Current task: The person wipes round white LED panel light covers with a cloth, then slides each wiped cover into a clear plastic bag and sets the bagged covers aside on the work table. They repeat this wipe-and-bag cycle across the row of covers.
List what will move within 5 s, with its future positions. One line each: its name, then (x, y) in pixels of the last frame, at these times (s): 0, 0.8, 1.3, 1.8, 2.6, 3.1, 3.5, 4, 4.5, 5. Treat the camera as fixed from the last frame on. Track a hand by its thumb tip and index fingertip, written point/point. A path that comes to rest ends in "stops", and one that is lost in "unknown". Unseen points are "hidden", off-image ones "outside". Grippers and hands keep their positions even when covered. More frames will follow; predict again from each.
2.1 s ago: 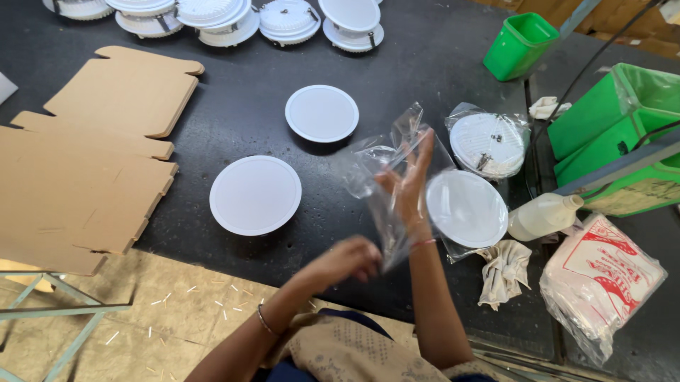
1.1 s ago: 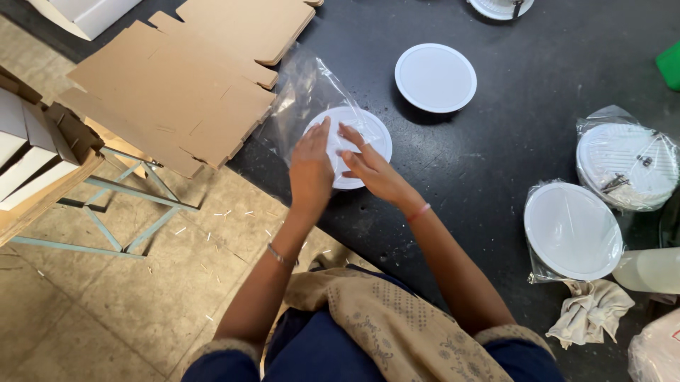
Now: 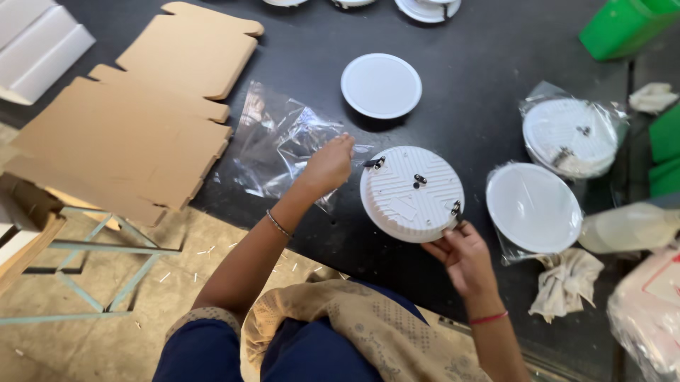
round white LED panel light: (412, 193) (394, 215) (405, 205) (383, 196) (372, 172) (382, 236) (373, 242) (379, 245) (376, 249) (373, 253)
clear plastic bag: (287, 146) (322, 154) (356, 155) (368, 194) (370, 178) (381, 218) (375, 231) (381, 235) (377, 238) (375, 247)
left hand: (349, 151)/(350, 137) (405, 189)/(405, 170) (412, 195)/(415, 178) (448, 225)/(451, 205) (364, 196)/(379, 178) (365, 217)/(367, 202) (375, 199)/(373, 193) (388, 189)/(390, 183) (388, 208)/(388, 186) (364, 217)/(380, 215)
right hand: (450, 230)/(445, 219) (419, 252)/(419, 231) (422, 246)/(423, 226) (403, 237)/(406, 215) (397, 211)/(389, 197) (427, 204)/(411, 201) (400, 216)/(390, 208) (394, 212)/(393, 206) (393, 210)/(398, 215) (392, 212)/(393, 216)

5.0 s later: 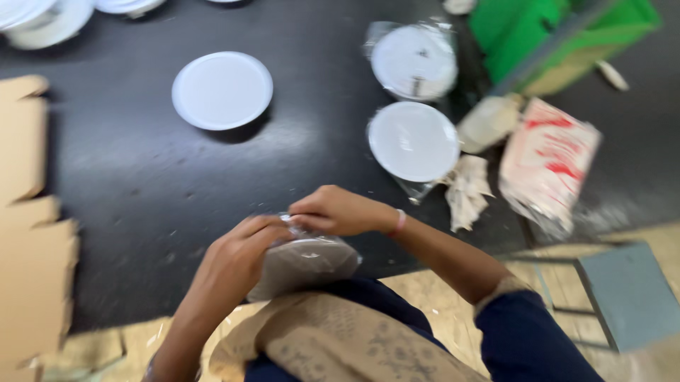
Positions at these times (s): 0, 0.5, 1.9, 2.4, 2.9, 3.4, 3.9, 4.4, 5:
round white LED panel light: (304, 265) (319, 262) (414, 140) stops
clear plastic bag: (304, 257) (318, 253) (414, 143) stops
clear plastic bag: hidden hidden hidden hidden hidden (536, 251) (457, 171) (365, 223) (241, 189)
red-printed packet of plastic bags: (547, 164) (547, 164) (545, 159) (532, 159) (544, 161) stops
left hand: (271, 244)/(286, 234) (298, 245)/(290, 216) (390, 237)/(398, 217) (471, 254)/(481, 246) (508, 215)/(517, 201) (508, 219)/(520, 207) (403, 152)/(386, 127) (344, 177)/(354, 157) (200, 119)/(216, 130)
right hand: (297, 221)/(302, 223) (310, 248)/(292, 212) (523, 191)/(537, 177) (508, 180)/(517, 175) (514, 195)/(519, 188) (584, 288)/(579, 280) (548, 136)/(535, 138) (368, 157)/(363, 169) (399, 291)/(397, 293)

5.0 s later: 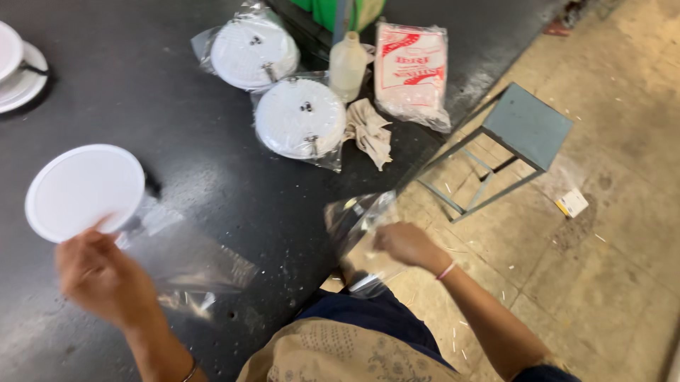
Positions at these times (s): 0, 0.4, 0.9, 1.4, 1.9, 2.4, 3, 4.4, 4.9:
clear plastic bag: (186, 260) (319, 214) (372, 163) (372, 159) (358, 161) (293, 186) (103, 346) (192, 335) (205, 332)
clear plastic bag: (363, 242) (557, 166) (428, 117) hidden hidden hidden hidden hidden hidden
left hand: (93, 227)/(119, 226) (369, 168)/(378, 155) (403, 123)/(423, 100) (406, 117)/(424, 96) (401, 124)/(418, 103) (262, 152)/(239, 136) outside (91, 319)/(115, 322) (80, 345)/(102, 351)
right hand: (382, 241)/(382, 244) (522, 152)/(532, 158) (396, 116)/(394, 107) (387, 106)/(385, 99) (400, 130)/(396, 119) (326, 176)/(313, 140) (209, 285)/(200, 277) (162, 251)/(174, 253) (154, 220)/(157, 240)

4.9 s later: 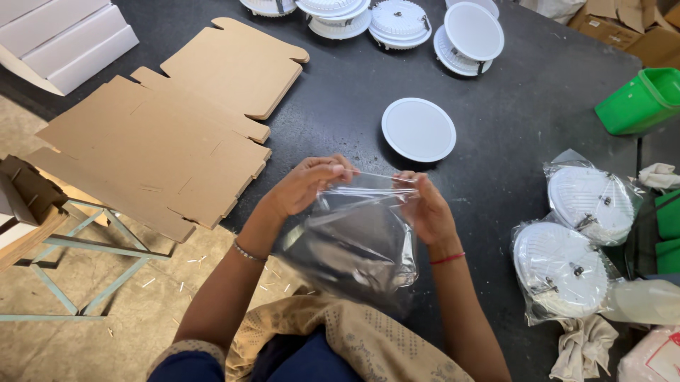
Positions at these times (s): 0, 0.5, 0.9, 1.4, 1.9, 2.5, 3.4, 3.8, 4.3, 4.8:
round white LED panel light: (419, 129) (419, 129) (419, 129) (419, 129) (419, 129) (419, 129) (443, 216) (400, 247) (386, 226) (377, 226)
clear plastic bag: (351, 242) (321, 222) (385, 182) (364, 175) (325, 174) (321, 169) (325, 171) (333, 193) (370, 217) (367, 216)
left hand: (338, 165)/(334, 179) (356, 148)/(361, 155) (390, 240)/(391, 245) (321, 201)/(317, 192) (302, 167)/(270, 137) (342, 195)/(357, 177) (362, 191)/(373, 173) (394, 220)/(399, 200) (411, 242)/(420, 213) (415, 243)/(427, 217)
right hand: (427, 177)/(412, 183) (374, 221)/(358, 204) (376, 165)/(392, 133) (345, 195)/(387, 142) (338, 227)/(356, 180) (407, 171)/(415, 153) (500, 207)/(486, 204) (454, 240)/(440, 237) (436, 232)/(423, 231) (421, 232)/(418, 220)

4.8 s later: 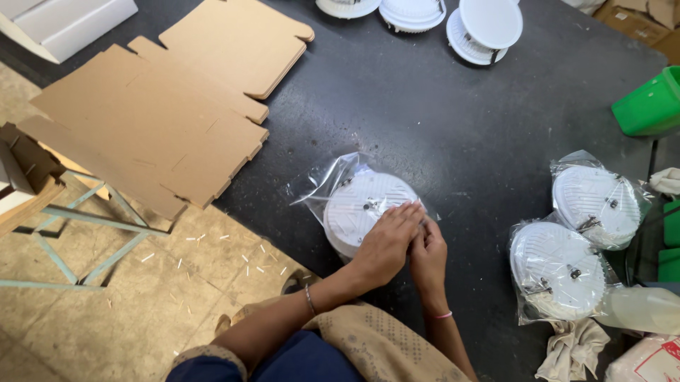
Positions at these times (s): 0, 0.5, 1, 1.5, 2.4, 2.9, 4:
round white LED panel light: (372, 215) (344, 201) (339, 183) (338, 182) (373, 253) (385, 260) (391, 258)
clear plastic bag: (359, 205) (339, 197) (340, 194) (344, 190) (377, 241) (384, 255) (382, 260)
left hand: (407, 235)/(421, 209) (387, 241)/(401, 215) (328, 254)/(333, 195) (337, 214)/(357, 204) (349, 214)/(353, 207) (367, 218)/(365, 210) (401, 292)/(409, 268)
right hand: (415, 224)/(413, 211) (391, 217)/(382, 208) (381, 205)/(376, 194) (380, 204)/(376, 192) (400, 232)/(386, 228) (398, 252)/(387, 234) (398, 238)/(395, 234)

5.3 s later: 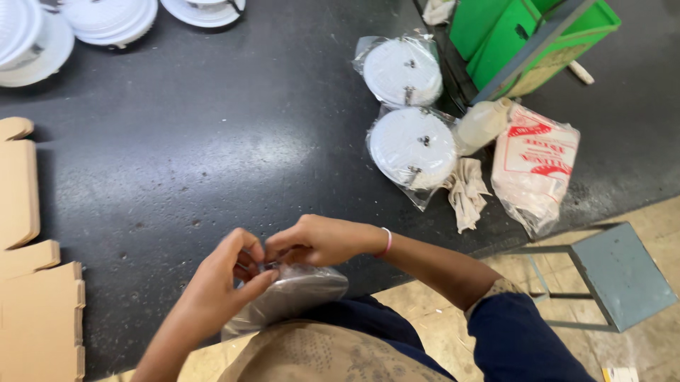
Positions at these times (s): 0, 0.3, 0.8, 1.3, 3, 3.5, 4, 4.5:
round white LED panel light: (287, 297) (286, 296) (304, 144) (339, 103) stops
clear plastic bag: (285, 291) (285, 289) (297, 137) (337, 101) stops
stack of round white LED panel lights: (23, 37) (23, 37) (23, 37) (23, 37) outside outside (23, 52) (130, 111)
left hand: (276, 274)/(260, 258) (279, 268)/(268, 254) (201, 276)/(201, 262) (187, 249)/(187, 240) (21, 74)/outside (22, 72)/outside (55, 92)/(13, 90) (148, 156)/(115, 146)
right hand: (291, 265)/(272, 264) (302, 276)/(279, 260) (339, 145)/(342, 140) (359, 131)/(357, 126) unknown

